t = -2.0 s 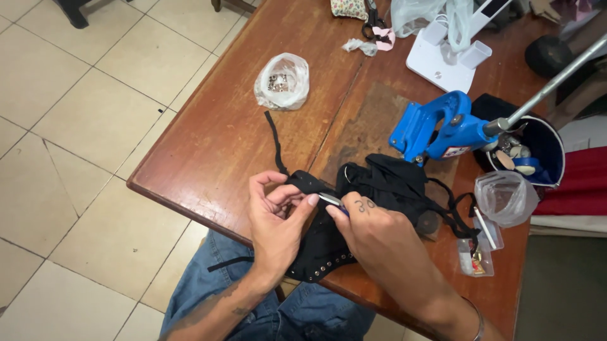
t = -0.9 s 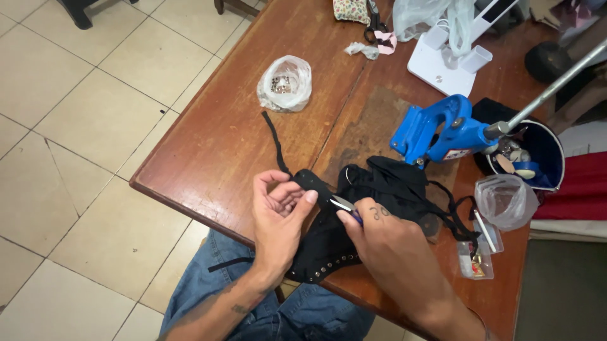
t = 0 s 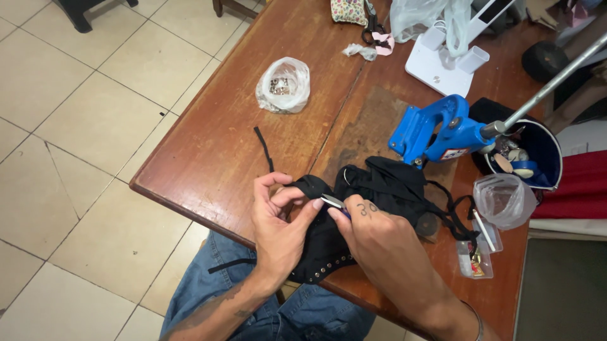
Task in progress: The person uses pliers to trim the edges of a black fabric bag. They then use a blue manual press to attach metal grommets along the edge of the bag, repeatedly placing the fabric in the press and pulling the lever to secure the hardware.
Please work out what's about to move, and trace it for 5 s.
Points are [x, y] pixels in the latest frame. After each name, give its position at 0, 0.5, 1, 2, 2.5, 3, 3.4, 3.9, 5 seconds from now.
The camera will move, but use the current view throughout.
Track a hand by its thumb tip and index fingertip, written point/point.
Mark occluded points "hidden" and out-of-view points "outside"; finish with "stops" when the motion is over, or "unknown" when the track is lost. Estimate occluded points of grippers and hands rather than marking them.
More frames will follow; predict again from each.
blue-handled thread snips: [341, 207] [342, 208] [340, 206] [343, 208] [343, 208] [340, 208] [356, 209] [343, 213] [344, 210]
left hand: [320, 202]/[292, 184] [320, 201]/[305, 193] [321, 201]/[303, 195] [321, 201]/[291, 185] [320, 201]/[297, 190] [318, 202]/[306, 198] [313, 196]/[289, 185] [318, 200]/[286, 188] [323, 202]/[291, 190]
right hand: [331, 215]/[351, 224] [332, 216]/[351, 224] [329, 213]/[349, 224] [331, 215]/[353, 225] [330, 216]/[351, 225] [329, 214]/[351, 225] [344, 215]/[363, 222] [329, 220]/[350, 227] [332, 217]/[352, 226]

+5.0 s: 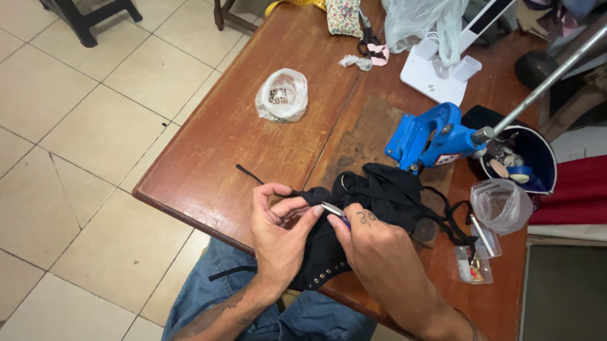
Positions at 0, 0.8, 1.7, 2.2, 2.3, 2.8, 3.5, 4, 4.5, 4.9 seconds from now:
blue-handled thread snips: [341, 215] [337, 209] [342, 220] [353, 215] [345, 218] [344, 219] [344, 220] [340, 219] [355, 230] [354, 229]
left hand: [320, 207]/[289, 196] [320, 207]/[297, 197] [305, 187]/[282, 171] [307, 197]/[282, 182] [309, 199]/[284, 187] [314, 204]/[296, 195] [314, 204]/[296, 196] [315, 205]/[292, 196] [319, 206]/[294, 191] [313, 203]/[298, 192]
right hand: [329, 222]/[350, 231] [328, 215]/[348, 228] [328, 228]/[329, 224] [339, 221]/[349, 216] [333, 223]/[344, 222] [333, 222]/[345, 227] [332, 224]/[345, 229] [328, 223]/[344, 234] [343, 234]/[357, 235] [341, 235]/[357, 233]

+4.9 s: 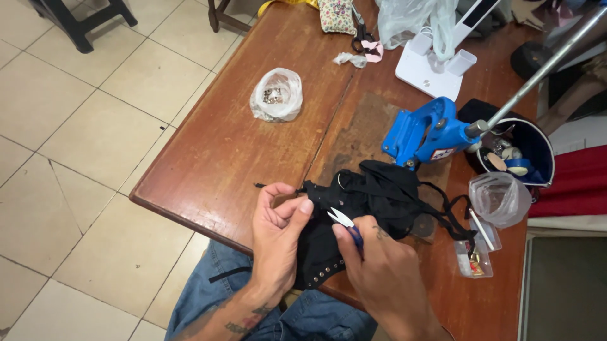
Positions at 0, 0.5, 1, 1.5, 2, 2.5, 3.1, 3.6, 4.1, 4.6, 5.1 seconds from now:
blue-handled thread snips: [350, 227] [349, 229] [350, 228] [349, 226] [360, 223] [349, 217] [361, 212] [348, 230] [349, 227] [347, 228] [345, 223]
left hand: [308, 202]/[293, 192] [318, 211]/[297, 201] [317, 213]/[317, 211] [320, 214]/[309, 207] [317, 209]/[293, 198] [303, 203]/[289, 191] [301, 203]/[283, 194] [314, 211]/[290, 204] [318, 214]/[297, 206] [321, 217]/[297, 212] [316, 213]/[293, 207]
right hand: [337, 233]/[353, 231] [337, 235]/[352, 232] [338, 232]/[352, 232] [336, 230]/[351, 234] [345, 227]/[355, 228] [324, 224]/[328, 220] [337, 219]/[344, 220] [335, 234]/[343, 234] [336, 232]/[348, 231] [332, 231]/[350, 237] [331, 227]/[348, 230]

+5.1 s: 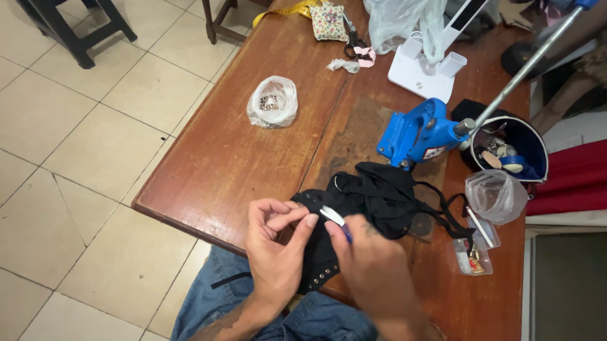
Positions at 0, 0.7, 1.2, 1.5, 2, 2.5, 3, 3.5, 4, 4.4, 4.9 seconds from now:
blue-handled thread snips: [342, 225] [340, 231] [363, 215] [342, 231] [339, 232] [341, 232] [339, 230] [345, 230] [353, 231] [360, 231] [346, 238]
left hand: [313, 217]/[290, 212] [301, 206]/[285, 198] [301, 210]/[277, 205] [307, 213]/[281, 210] [311, 214]/[283, 211] [311, 214]/[283, 211] [313, 216]/[283, 211] [309, 214]/[284, 206] [307, 212]/[292, 203] [308, 214]/[283, 206] [316, 219]/[285, 213]
right hand: [329, 230]/[345, 233] [322, 237]/[324, 235] [345, 219]/[356, 211] [332, 235]/[340, 233] [330, 234]/[339, 236] [331, 235]/[340, 235] [328, 234]/[341, 239] [334, 235]/[346, 233] [332, 232]/[335, 232] [345, 232]/[349, 225] [333, 241]/[343, 240]

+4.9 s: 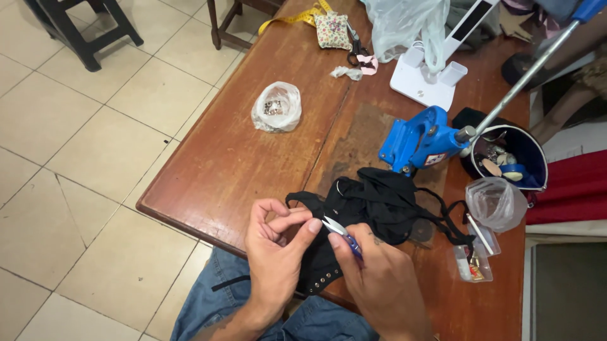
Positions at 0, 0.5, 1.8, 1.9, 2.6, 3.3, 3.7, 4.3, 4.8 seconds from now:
black fabric bag with grommets: [349, 218] [350, 217] [345, 221] [344, 223] [358, 186] [339, 236] [322, 246] [312, 245] [312, 245]
blue-handled thread snips: [347, 238] [349, 239] [447, 283] [461, 287] stops
left hand: [317, 222]/[287, 215] [320, 225]/[300, 222] [275, 148]/[254, 130] [272, 166]/[251, 149] [352, 244]/[307, 178] [289, 198]/[301, 187] [296, 230]/[308, 200] [271, 99]/[266, 99] [273, 132]/[268, 115]
right hand: [334, 244]/[343, 243] [336, 244]/[348, 244] [445, 292]/[456, 272] [435, 287]/[447, 272] [342, 132]/[357, 116] [425, 234]/[431, 233] [355, 176]/[353, 168] [286, 114]/[279, 85] [283, 112]/[280, 108]

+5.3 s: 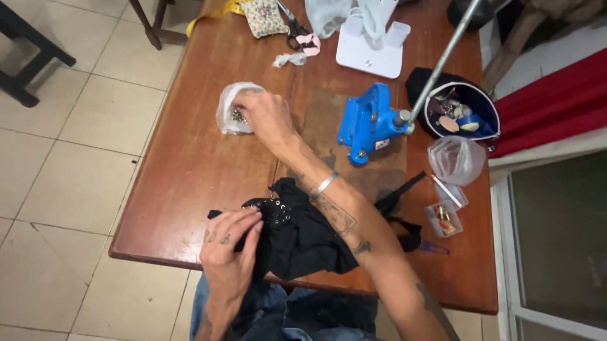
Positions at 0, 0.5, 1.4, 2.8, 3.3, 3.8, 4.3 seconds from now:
black fabric bag with grommets: [299, 237] [299, 237] [299, 237] [308, 240] [325, 233] [327, 225] [341, 236]
small metal grommet: [237, 110] [366, 170] [362, 186] hidden hidden hidden hidden
left hand: [259, 222]/[260, 217] [285, 221]/[287, 209] [361, 192]/[360, 184] [303, 214]/[302, 208] [345, 194]/[350, 193] [349, 182]/[347, 190] [354, 187]/[353, 189]
right hand: [243, 109]/[231, 103] [372, 168]/[375, 163] [361, 186]/[367, 181] [328, 209]/[325, 204] [363, 190]/[358, 187] [386, 210]/[383, 199] [395, 200]/[390, 203]

